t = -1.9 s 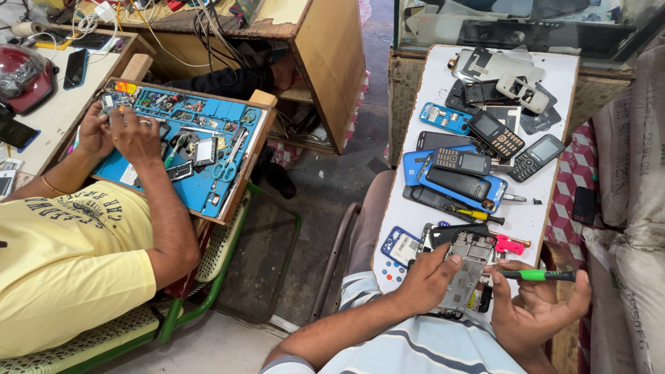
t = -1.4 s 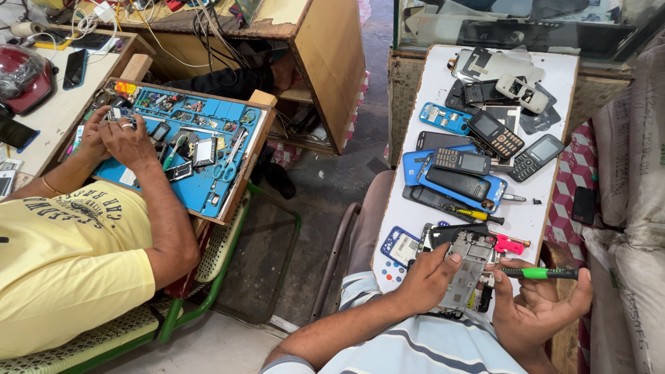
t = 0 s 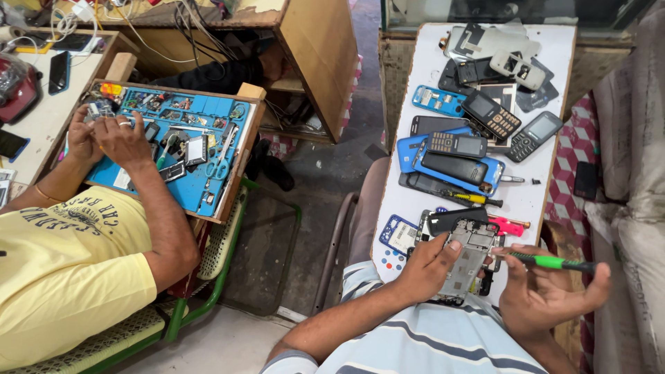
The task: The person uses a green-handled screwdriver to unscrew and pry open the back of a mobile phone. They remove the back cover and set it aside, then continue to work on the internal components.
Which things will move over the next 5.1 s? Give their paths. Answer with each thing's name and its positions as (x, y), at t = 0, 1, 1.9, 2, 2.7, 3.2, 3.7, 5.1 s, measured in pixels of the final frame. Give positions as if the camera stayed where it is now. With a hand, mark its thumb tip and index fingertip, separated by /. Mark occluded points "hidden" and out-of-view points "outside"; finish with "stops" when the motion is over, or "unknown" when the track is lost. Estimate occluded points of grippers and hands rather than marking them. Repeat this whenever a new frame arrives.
green and black screwdriver: (544, 262) (543, 267) (541, 270) (544, 268) (546, 263) (543, 258) (548, 265) (557, 268)
opened smartphone with gray metal frame: (464, 260) (465, 264) (469, 269) (470, 267) (475, 268) (468, 270) (481, 270) (486, 269)
left hand: (455, 244)/(467, 249) (453, 239)/(457, 260) (459, 243)/(454, 269) (459, 244)/(456, 267) (464, 246)/(469, 263) (454, 249)/(457, 268) (473, 246)/(484, 261) (478, 248)/(486, 268)
right hand: (510, 259)/(587, 266) (507, 267)/(596, 272) (504, 269)/(596, 277) (506, 269)/(595, 278) (509, 265)/(600, 264) (504, 261)/(593, 254) (515, 260)/(517, 263) (520, 265)/(560, 250)

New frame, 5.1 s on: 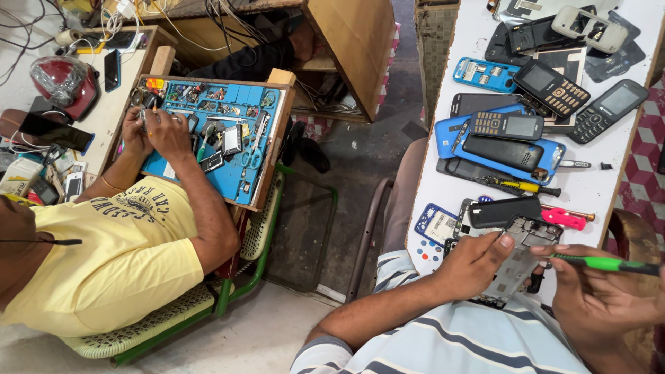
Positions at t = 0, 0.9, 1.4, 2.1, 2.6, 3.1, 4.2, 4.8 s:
green and black screwdriver: (600, 263) (589, 265) (583, 259) (581, 258) (593, 255) (592, 253) (570, 260) (582, 260)
left hand: (507, 239)/(517, 258) (500, 240)/(519, 258) (505, 243)/(526, 251) (504, 244)/(515, 244) (505, 242)/(525, 249) (506, 242)/(525, 249) (503, 242)/(511, 241) (502, 242)/(518, 249)
right hand: (556, 256)/(603, 245) (554, 259)/(640, 262) (556, 259)/(636, 250) (551, 263)/(626, 257) (557, 258)/(637, 250) (553, 259)/(643, 247) (540, 266)/(624, 254) (546, 263)/(636, 256)

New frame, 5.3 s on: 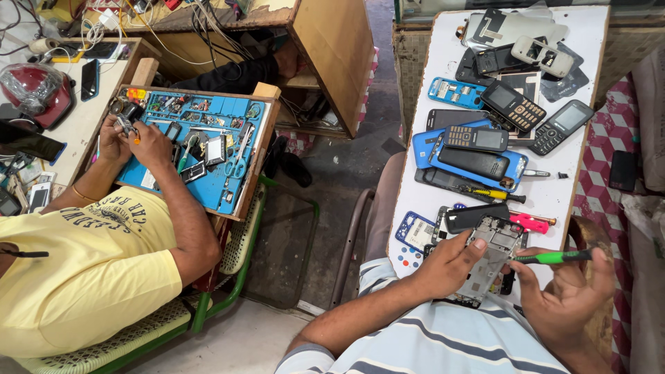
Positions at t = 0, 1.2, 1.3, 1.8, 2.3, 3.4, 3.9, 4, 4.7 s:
green and black screwdriver: (548, 258) (568, 260) (556, 262) (561, 263) (565, 263) (562, 264) (567, 263) (572, 260) (568, 265)
opened smartphone with gray metal frame: (487, 261) (482, 266) (481, 265) (479, 268) (478, 267) stops
left hand: (485, 239)/(493, 239) (466, 242)/(483, 263) (465, 242)/(481, 261) (464, 244)/(468, 267) (463, 242)/(469, 263) (458, 240)/(463, 261) stops
right hand: (522, 265)/(595, 250) (521, 261)/(623, 255) (517, 266)/(616, 260) (522, 267)/(618, 260) (523, 268)/(618, 265) (526, 266)/(614, 265) (527, 265)/(618, 264) (532, 262)/(623, 261) (527, 266)/(625, 269)

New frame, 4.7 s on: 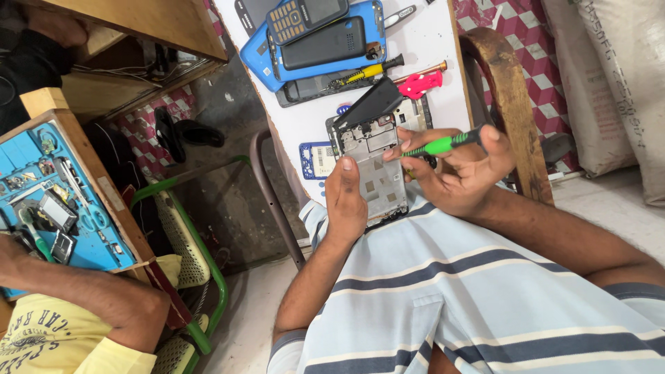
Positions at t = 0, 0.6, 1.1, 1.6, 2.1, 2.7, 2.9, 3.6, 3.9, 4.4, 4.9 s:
left hand: (344, 163)/(368, 171) (345, 159)/(364, 179) (344, 160)/(368, 173) (345, 161)/(370, 171) (341, 163)/(368, 172) (341, 159)/(368, 164) (340, 160)/(368, 164) (341, 160)/(368, 169) (352, 157)/(368, 164) (353, 152)/(376, 163) (349, 161)/(379, 160)
right hand: (409, 161)/(484, 129) (413, 161)/(494, 131) (413, 159)/(492, 135) (412, 159)/(494, 130) (408, 163)/(483, 138) (405, 163)/(471, 143) (407, 163)/(476, 143) (410, 164)/(474, 146) (402, 161)/(402, 149) (406, 153)/(454, 140) (404, 153)/(458, 132)

